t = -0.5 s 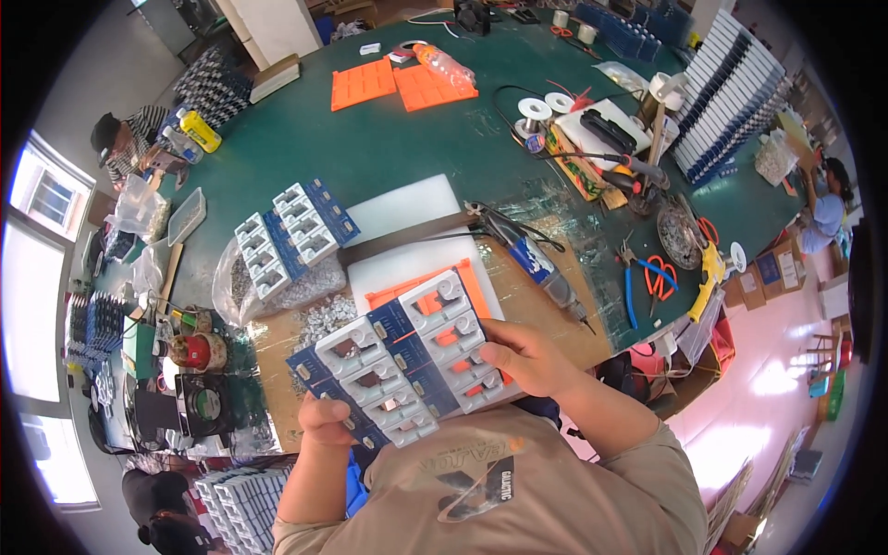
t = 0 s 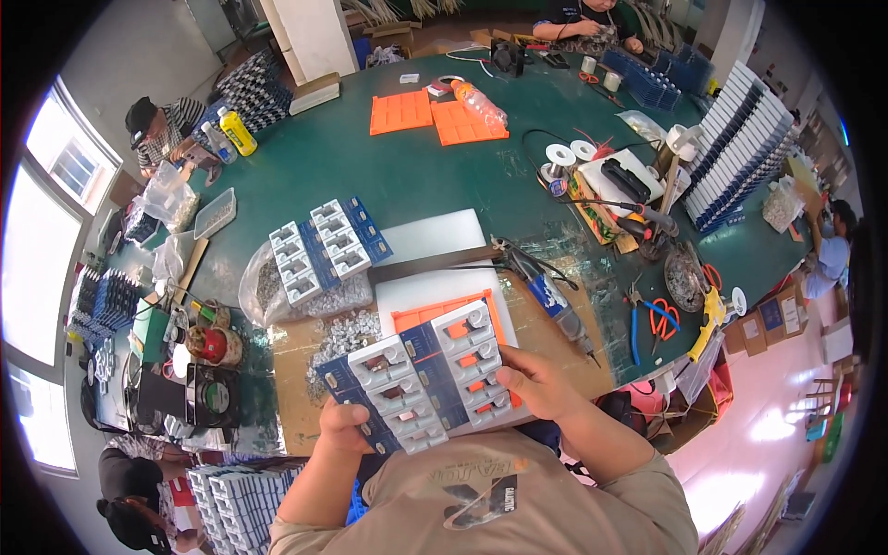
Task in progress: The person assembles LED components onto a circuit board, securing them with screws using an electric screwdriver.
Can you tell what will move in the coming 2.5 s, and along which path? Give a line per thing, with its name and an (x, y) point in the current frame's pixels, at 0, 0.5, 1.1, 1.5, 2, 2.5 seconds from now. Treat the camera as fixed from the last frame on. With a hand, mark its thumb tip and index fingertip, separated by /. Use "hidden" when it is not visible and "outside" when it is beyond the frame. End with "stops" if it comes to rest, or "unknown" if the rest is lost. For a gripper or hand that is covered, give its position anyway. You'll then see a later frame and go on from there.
blue circuit board with white plastic housings: (420, 379) (421, 378) (432, 376) (465, 385) (459, 362) (479, 387)
left hand: (363, 414)/(382, 355) (363, 417)/(381, 359) (384, 441)/(390, 383) (438, 455)/(469, 425) (424, 417)/(432, 377) (438, 429)/(464, 401)
right hand: (498, 374)/(477, 351) (497, 375)/(480, 353) (501, 360)/(490, 335) (534, 329)/(505, 314) (532, 340)/(511, 309) (529, 322)/(504, 312)

